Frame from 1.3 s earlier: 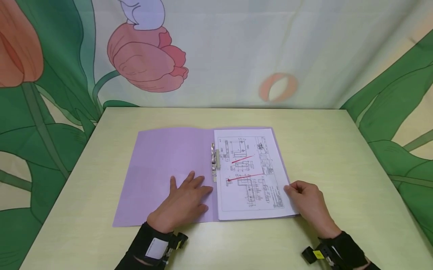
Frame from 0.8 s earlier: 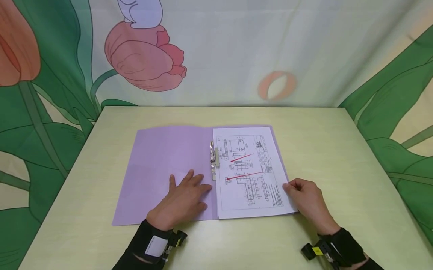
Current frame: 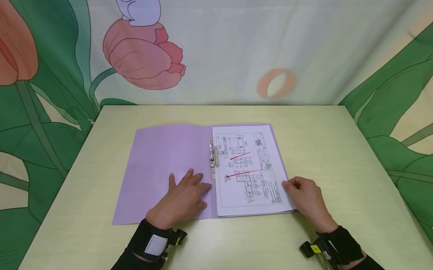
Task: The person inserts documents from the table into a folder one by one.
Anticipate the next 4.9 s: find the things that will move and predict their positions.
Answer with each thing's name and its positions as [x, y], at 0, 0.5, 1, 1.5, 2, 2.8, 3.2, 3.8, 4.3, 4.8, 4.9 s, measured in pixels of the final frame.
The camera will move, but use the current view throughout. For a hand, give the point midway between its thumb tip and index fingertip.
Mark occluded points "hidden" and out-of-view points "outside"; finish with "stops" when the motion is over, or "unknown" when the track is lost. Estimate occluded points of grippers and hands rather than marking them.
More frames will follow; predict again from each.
left hand: [208, 193] [200, 183] [186, 176] [203, 147] [207, 143] [212, 157] [211, 164] [211, 168] [205, 165] [131, 154] [124, 157]
right hand: [282, 182] [283, 172] [241, 162] [236, 166] [236, 166] [235, 166] [235, 166] [235, 166] [235, 167] [272, 160] [279, 161]

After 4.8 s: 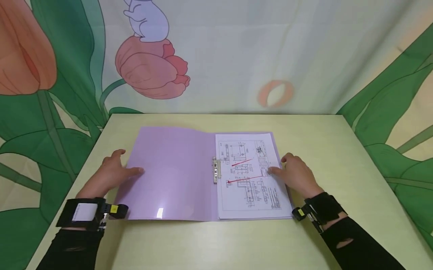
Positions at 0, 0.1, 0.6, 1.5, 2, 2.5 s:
purple folder with metal clip: [208, 175] [208, 175] [207, 171] [245, 170] [235, 172] hidden
left hand: [138, 159] [131, 162] [134, 144] [235, 182] [230, 184] unknown
right hand: [272, 166] [279, 167] [276, 169] [281, 161] [265, 174] unknown

